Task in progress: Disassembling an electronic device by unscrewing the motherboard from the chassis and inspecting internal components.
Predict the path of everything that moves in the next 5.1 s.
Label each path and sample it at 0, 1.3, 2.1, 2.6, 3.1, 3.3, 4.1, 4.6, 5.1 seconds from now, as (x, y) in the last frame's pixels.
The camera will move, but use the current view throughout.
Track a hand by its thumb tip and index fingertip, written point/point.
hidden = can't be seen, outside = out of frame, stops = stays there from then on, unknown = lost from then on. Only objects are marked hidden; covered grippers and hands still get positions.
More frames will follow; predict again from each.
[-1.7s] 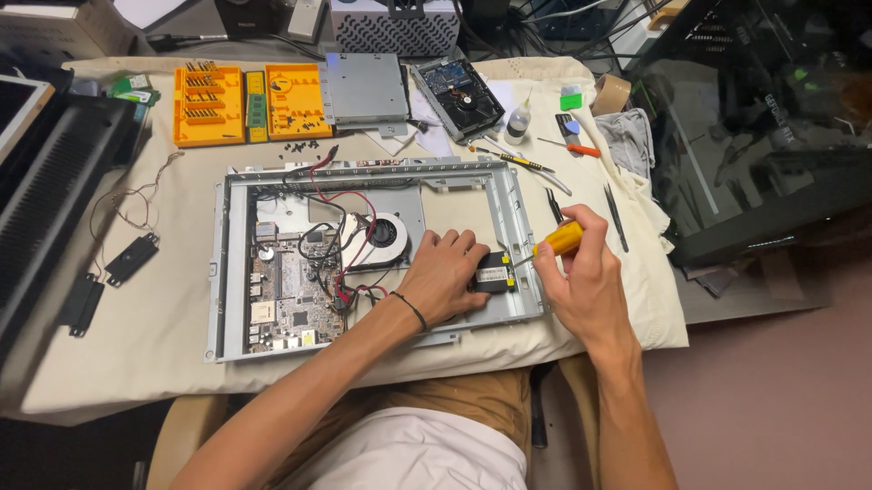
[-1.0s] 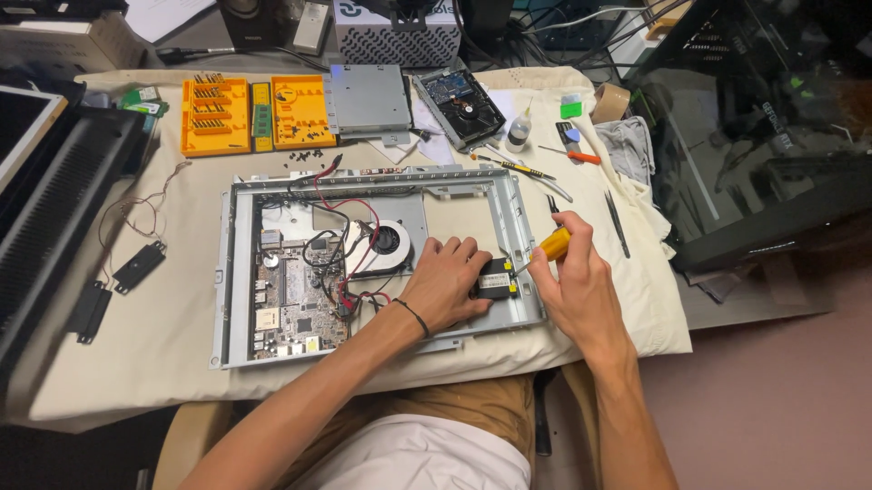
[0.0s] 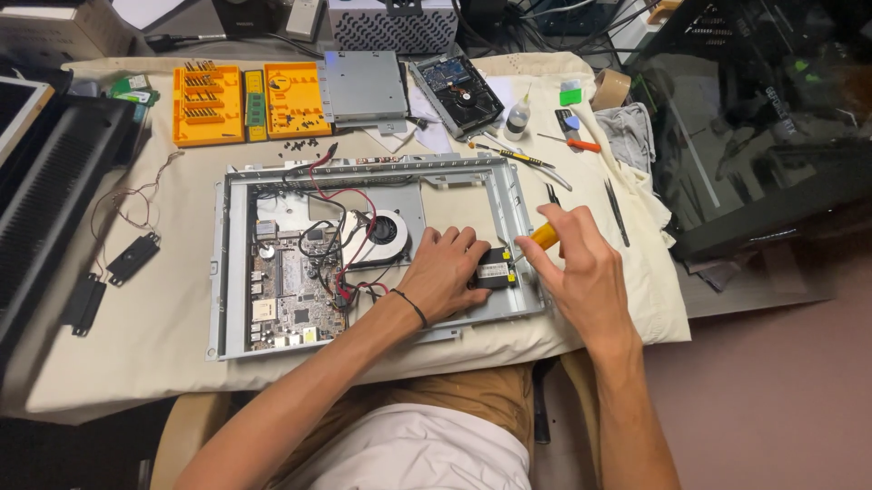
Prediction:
right hand: (523, 241)/(541, 212) (550, 232)/(564, 195) (559, 224)/(566, 218) (554, 221)/(579, 216) (548, 235)/(581, 217) (543, 232)/(579, 218) (542, 233)/(575, 219) (540, 234)/(573, 221) (537, 244)/(562, 227)

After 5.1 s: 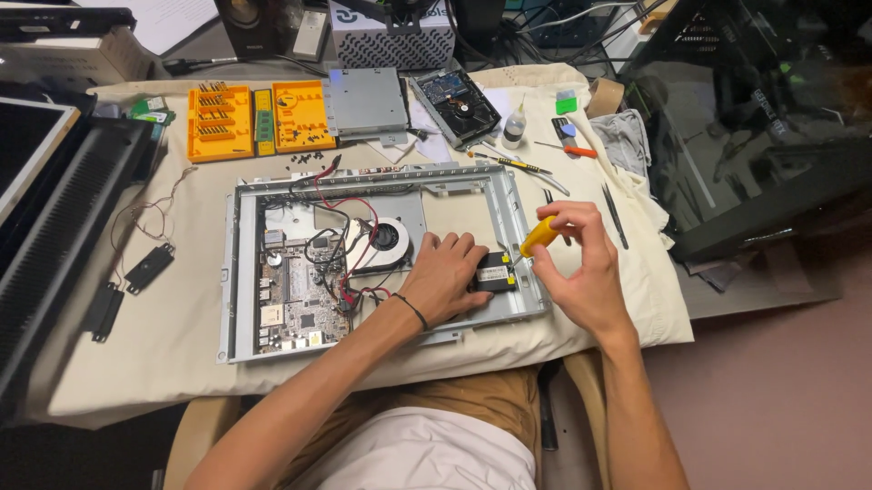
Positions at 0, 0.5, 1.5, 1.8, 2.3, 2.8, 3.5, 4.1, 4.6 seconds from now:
yellow-handled screwdriver: (535, 238) (540, 239) (542, 235) (545, 240) (537, 243) (553, 243) (573, 228) (550, 233) (565, 236)
left hand: (486, 298)/(484, 253) (486, 298)/(483, 254) (486, 297)/(483, 254) (486, 299)/(483, 254) (485, 298)/(483, 253) (486, 299)/(483, 254) (429, 239)/(418, 236) (301, 147)/(291, 139) (378, 255)/(379, 248)
right hand: (532, 244)/(556, 227) (540, 241)/(555, 221) (554, 227)/(557, 200) (541, 233)/(549, 208) (539, 242)/(528, 209) (550, 239)/(559, 217) (581, 218)/(613, 203) (554, 227)/(585, 208) (570, 216)/(596, 196)

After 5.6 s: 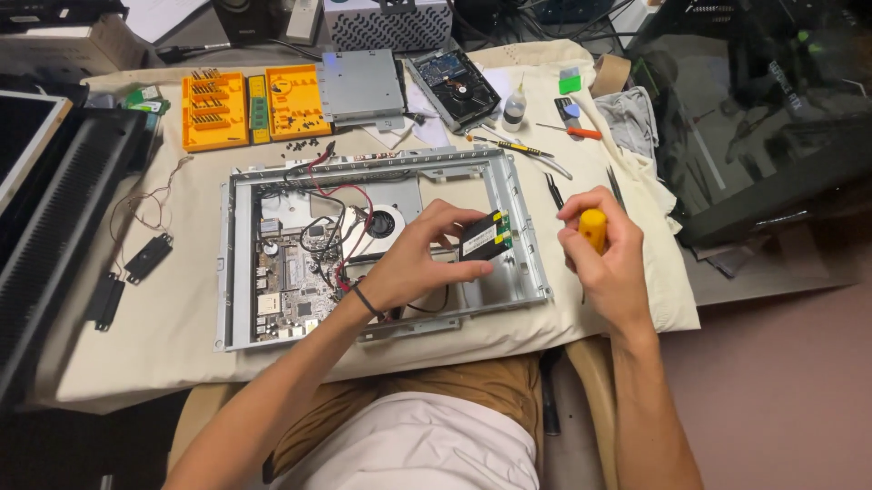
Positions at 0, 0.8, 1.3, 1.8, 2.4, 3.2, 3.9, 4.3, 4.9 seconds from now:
yellow-handled screwdriver: (591, 234) (529, 282) (512, 299) (511, 300) (509, 305) (499, 303) (500, 306) (517, 293) (529, 262)
small black circuit module with white label: (482, 237) (475, 272) (469, 280) (462, 282) (457, 286) (450, 286) (449, 290) (469, 270) (491, 243)
black connector cable: hidden (434, 292) (420, 302) (401, 302) (395, 301) (391, 294) (386, 295) (369, 295) (355, 325)
left hand: (489, 271)/(483, 216) (444, 309)/(449, 283) (437, 300)/(446, 286) (430, 295)/(431, 285) (424, 290)/(427, 291) (418, 285)/(416, 288) (416, 284)/(415, 287) (400, 278)/(399, 274) (385, 313)/(386, 313)
right hand: (565, 233)/(564, 218) (475, 304)/(470, 241) (471, 305)/(459, 248) (461, 311)/(457, 250) (456, 318)/(450, 254) (450, 318)/(448, 257) (446, 320)/(446, 258) (469, 300)/(482, 244) (496, 268)/(498, 215)

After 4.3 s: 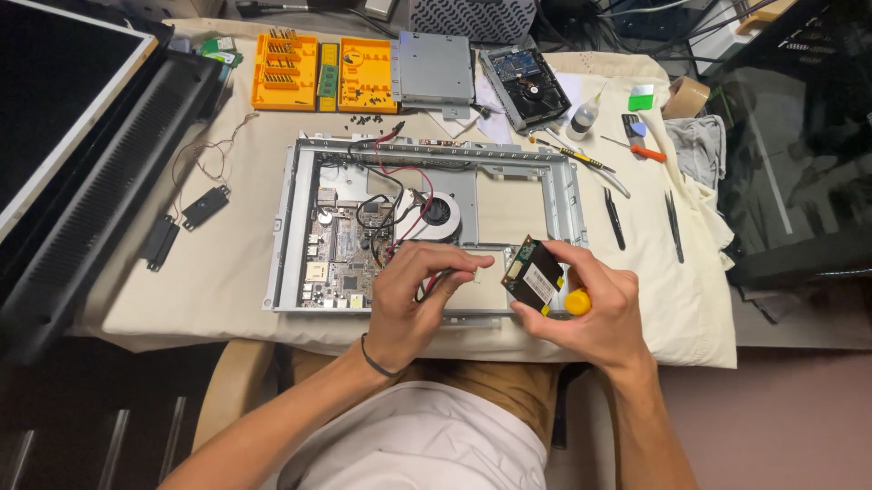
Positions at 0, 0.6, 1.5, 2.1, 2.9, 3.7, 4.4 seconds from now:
yellow-handled screwdriver: (576, 304) (590, 275) (457, 73) (494, 159) (483, 298) (550, 257) (504, 213)
small black circuit module with white label: (534, 274) (558, 250) (435, 73) stops
black connector cable: (433, 282) (409, 309) (452, 299) (452, 299) (439, 276) (468, 269) (468, 269)
left hand: (474, 270)/(474, 267) (447, 303)/(446, 302) (415, 340)/(399, 311) (401, 296)/(378, 285) (371, 257)/(403, 249) (369, 261)/(378, 260) (379, 241)/(385, 237)
right hand: (524, 303)/(548, 249) (554, 276)/(567, 222) (438, 97)/(444, 58) (468, 147)/(469, 137) (463, 288)/(468, 287) (535, 246)/(535, 234) (484, 210)/(489, 210)

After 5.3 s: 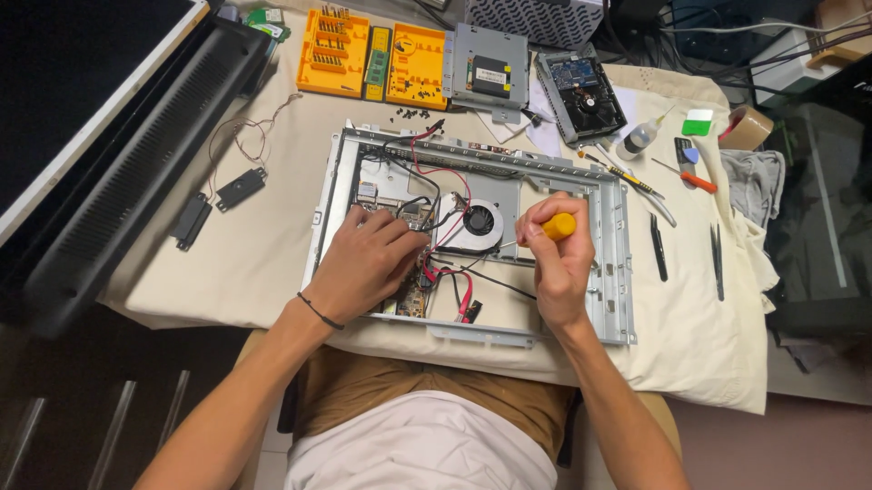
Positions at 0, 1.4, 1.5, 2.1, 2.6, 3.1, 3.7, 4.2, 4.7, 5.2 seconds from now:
yellow-handled screwdriver: (550, 230) (531, 212) (536, 218) (524, 222) (543, 227) (539, 227) (533, 228) (540, 223) stops
left hand: (415, 250)/(422, 247) (444, 246)/(452, 245) (468, 238)/(478, 235) (511, 243)/(510, 242) (528, 247)/(516, 237) (529, 250)/(517, 238) (423, 257)/(422, 248) (425, 258)/(421, 253) (415, 245)/(413, 240) (415, 248)/(415, 245)
right hand: (532, 224)/(538, 220) (537, 192)/(519, 210) (549, 195)/(526, 221) (548, 196)/(519, 190) (525, 222)/(549, 167) (529, 217)/(548, 193) (540, 230)/(548, 199) (537, 219)/(574, 203) (535, 229)/(562, 209) (549, 223)/(567, 211)

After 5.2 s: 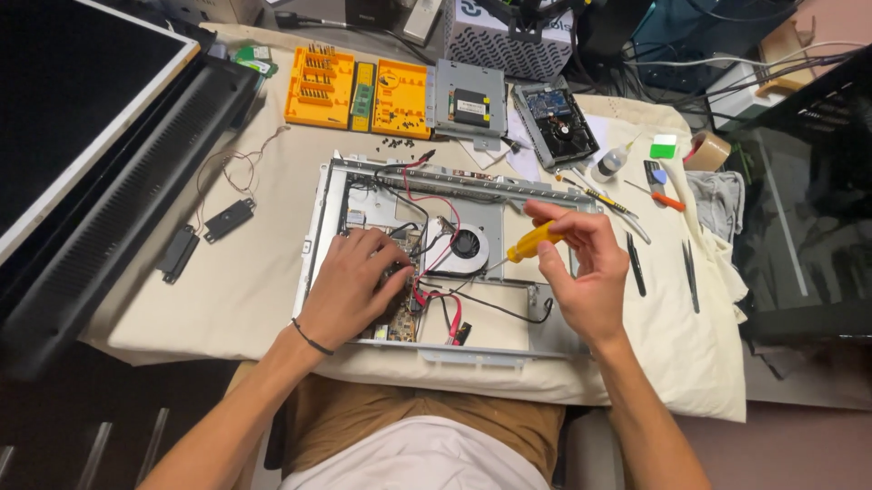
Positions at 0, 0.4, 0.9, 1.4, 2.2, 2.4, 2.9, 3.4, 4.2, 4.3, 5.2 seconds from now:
left hand: (407, 269)/(406, 267) (407, 269)/(406, 267) (407, 271)/(407, 269) (407, 271)/(407, 268) (410, 274)/(410, 272) (411, 277)/(410, 274) (408, 276)/(404, 278) (406, 277)/(402, 278) (428, 262)/(422, 249) (428, 248)/(424, 232) (416, 255)/(424, 231)
right hand: (535, 241)/(552, 230) (515, 245)/(541, 233) (518, 238)/(530, 219) (524, 237)/(548, 224) (527, 240)/(546, 228) (527, 245)/(541, 232) (533, 243)/(538, 235) (514, 257)/(534, 242) (531, 241)/(532, 233) (533, 248)/(536, 235) (525, 245)/(542, 231)

